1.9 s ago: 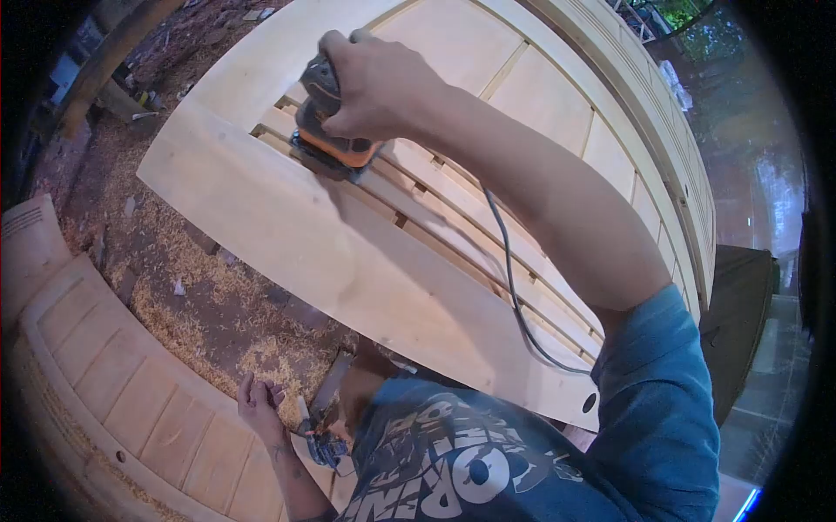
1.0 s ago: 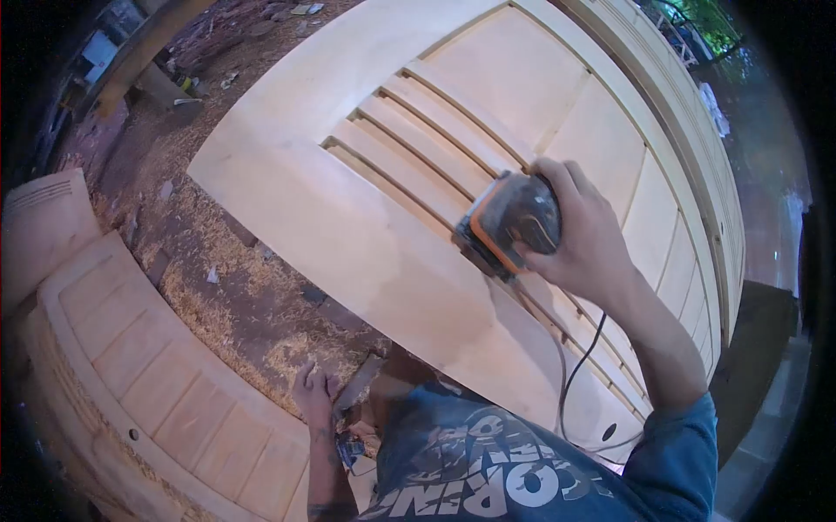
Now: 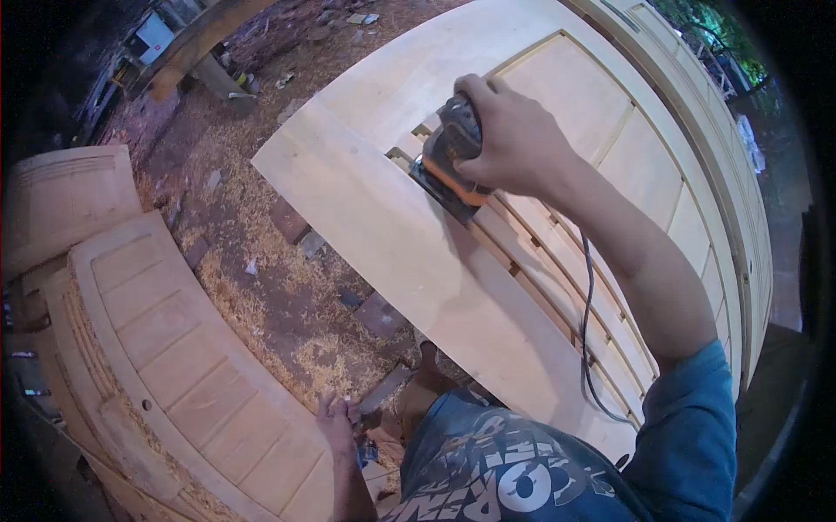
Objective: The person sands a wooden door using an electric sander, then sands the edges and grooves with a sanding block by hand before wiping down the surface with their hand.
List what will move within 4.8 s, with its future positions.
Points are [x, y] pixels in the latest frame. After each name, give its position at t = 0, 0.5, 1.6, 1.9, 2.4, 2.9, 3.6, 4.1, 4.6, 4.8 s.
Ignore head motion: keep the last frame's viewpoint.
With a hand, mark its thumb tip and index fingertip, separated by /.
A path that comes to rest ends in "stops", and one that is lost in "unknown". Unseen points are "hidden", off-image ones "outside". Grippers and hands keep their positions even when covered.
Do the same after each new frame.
orange and grey electric sander: [452, 159] [456, 122] [541, 194] [633, 293] [679, 379] [672, 310] [494, 96] [580, 205] [687, 369] [690, 406]
left hand: [341, 401]/[332, 391] [351, 398]/[341, 388] [366, 393]/[356, 383] [400, 375]/[389, 364] [434, 378]/[427, 375] [407, 375]/[400, 371] [357, 388]/[348, 379] [367, 393]/[358, 384] [406, 373]/[402, 365] [435, 378]/[427, 365]
right hand: [466, 155]/[465, 95] [464, 116]/[462, 63] [549, 192]/[553, 141] [638, 297]/[653, 254] [679, 393]/[699, 365] [674, 321]/[692, 287] [499, 86]/[496, 40] [584, 196]/[588, 150] [684, 372]/[701, 352] [688, 407]/[704, 391]

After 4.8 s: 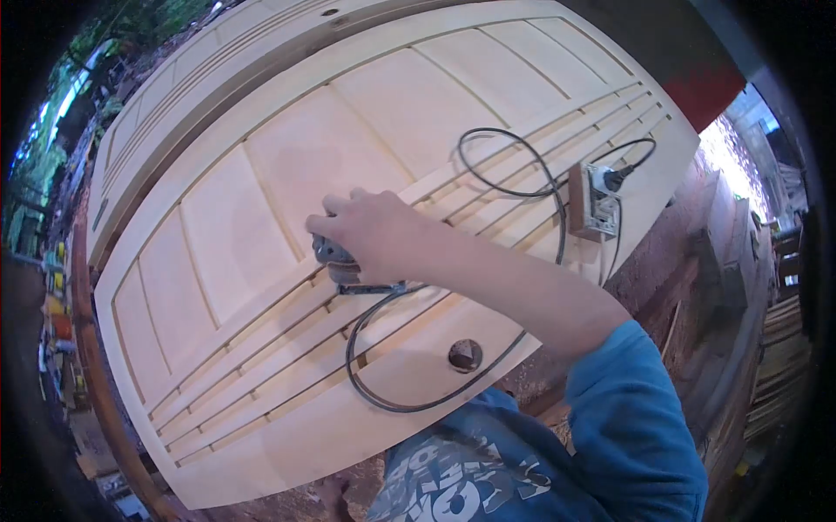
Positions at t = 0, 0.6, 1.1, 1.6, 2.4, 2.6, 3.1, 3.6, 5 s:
orange and grey electric sander: [346, 268] [385, 214] [343, 234] [354, 237] [374, 190] [414, 211] [417, 215] [431, 226] [589, 112]
power socket box: [593, 202] [593, 202] [593, 202] [593, 202] [593, 202] [593, 202] [595, 201] [655, 164] [672, 142]
left hand: [332, 470]/[327, 467] [358, 426]/[351, 422] [341, 423]/[338, 418] [333, 418]/[333, 413] [435, 203]/[397, 144] [450, 215]/[434, 145] [454, 215]/[431, 149] [459, 223]/[434, 159] [634, 135]/[604, 98]
right hand: [350, 269]/[324, 231] [390, 207]/[369, 157] [324, 241]/[304, 180] [335, 243]/[337, 187] [528, 225]/[560, 171] [588, 262]/[646, 232] [579, 230]/[639, 217] [651, 183]/[689, 179] [643, 292]/[650, 286]

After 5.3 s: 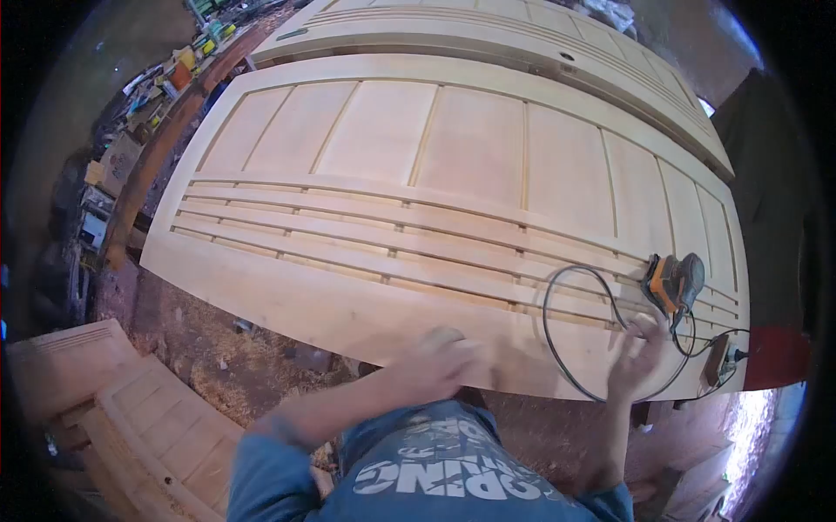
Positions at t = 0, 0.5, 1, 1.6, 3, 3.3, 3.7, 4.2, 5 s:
tan sanding block: [639, 339] [387, 238] [392, 252] [244, 284] [180, 281] [184, 282] [182, 282] [184, 282] [191, 283]
left hand: [464, 372]/[473, 355] [258, 428]/[260, 430] [244, 419]/[245, 423] [262, 436]/[268, 441] [318, 474]/[316, 474] [339, 472]/[341, 473] [315, 462]/[319, 462] [324, 459]/[329, 458] [362, 447]/[370, 447]
right hand: [628, 331]/[645, 314] [354, 257]/[383, 232] [376, 256]/[397, 237] [247, 314]/[241, 279] [187, 293]/[172, 274] [190, 295]/[176, 276] [190, 295]/[176, 277] [193, 291]/[175, 278] [198, 292]/[185, 273]

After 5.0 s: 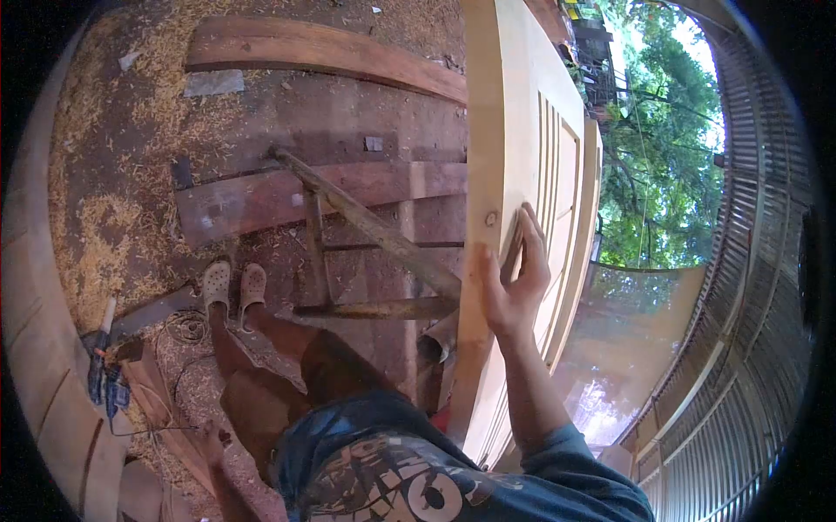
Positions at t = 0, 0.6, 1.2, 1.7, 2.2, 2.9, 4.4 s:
tan sanding block: [515, 248] [508, 222] [511, 223] [509, 223] [504, 220] [507, 215] [517, 201]
left hand: [209, 420]/[210, 419] [196, 419]/[195, 419] [197, 420]/[197, 420] [195, 421]/[196, 420] [194, 417]/[192, 413] [193, 419]/[194, 419] [178, 434]/[178, 437]
right hand: [486, 250]/[521, 211] [491, 220]/[514, 200] [493, 224]/[518, 202] [490, 221]/[518, 200] [484, 222]/[511, 200] [480, 220]/[503, 204] [485, 226]/[515, 201]

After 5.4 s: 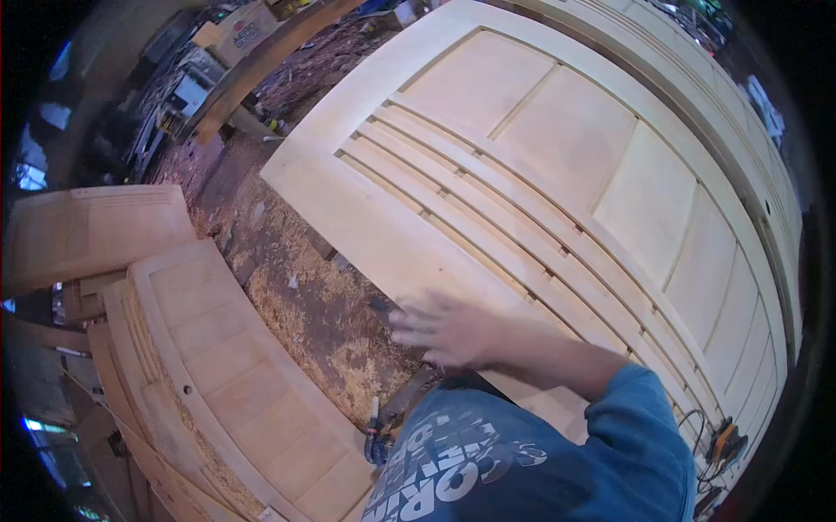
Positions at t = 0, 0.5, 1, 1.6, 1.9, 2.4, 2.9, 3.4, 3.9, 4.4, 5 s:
tan sanding block: hidden hidden hidden hidden hidden hidden [408, 407] [380, 242] [399, 111] [337, 143] [387, 99]
left hand: [382, 458]/[386, 462] [360, 442]/[362, 443] [400, 484]/[405, 486] [401, 500]/[405, 501] outside [405, 506]/[410, 506] [350, 442]/[353, 448] [296, 376]/[298, 383] [243, 205]/[241, 211] [274, 89]/[271, 91] [357, 30]/[357, 31]
right hand: [427, 357]/[396, 335] [455, 370]/[428, 331] [439, 324]/[432, 272] [437, 310]/[431, 272] [424, 434]/[404, 412] [466, 400]/[465, 397] [402, 410]/[401, 411] [373, 249]/[371, 229] [391, 113]/[409, 106] [331, 139]/[349, 139] [372, 96]/[391, 99]

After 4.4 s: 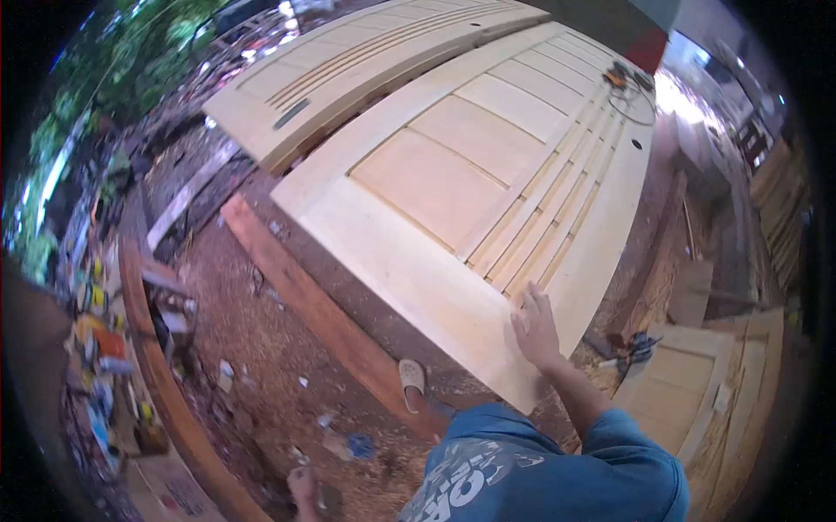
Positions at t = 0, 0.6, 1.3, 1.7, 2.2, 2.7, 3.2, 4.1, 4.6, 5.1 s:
tan sanding block: [526, 303] [474, 256] [474, 331] [542, 330] stops
dark folded sandpaper strip: [291, 114] [291, 114] [302, 107] [445, 224] [468, 257] [458, 249] [451, 241] [468, 256] [462, 251] [460, 250]
left hand: [307, 468]/[310, 472] [243, 342]/[242, 344] [300, 114]/[294, 107] [431, 221]/[438, 218] [462, 259]/[458, 246] [456, 256]/[451, 242] [448, 246]/[445, 239] [463, 261]/[459, 249] stops
right hand: [516, 314]/[525, 288] [458, 277]/[478, 250] [460, 326]/[491, 325] [533, 322]/[555, 329] stops

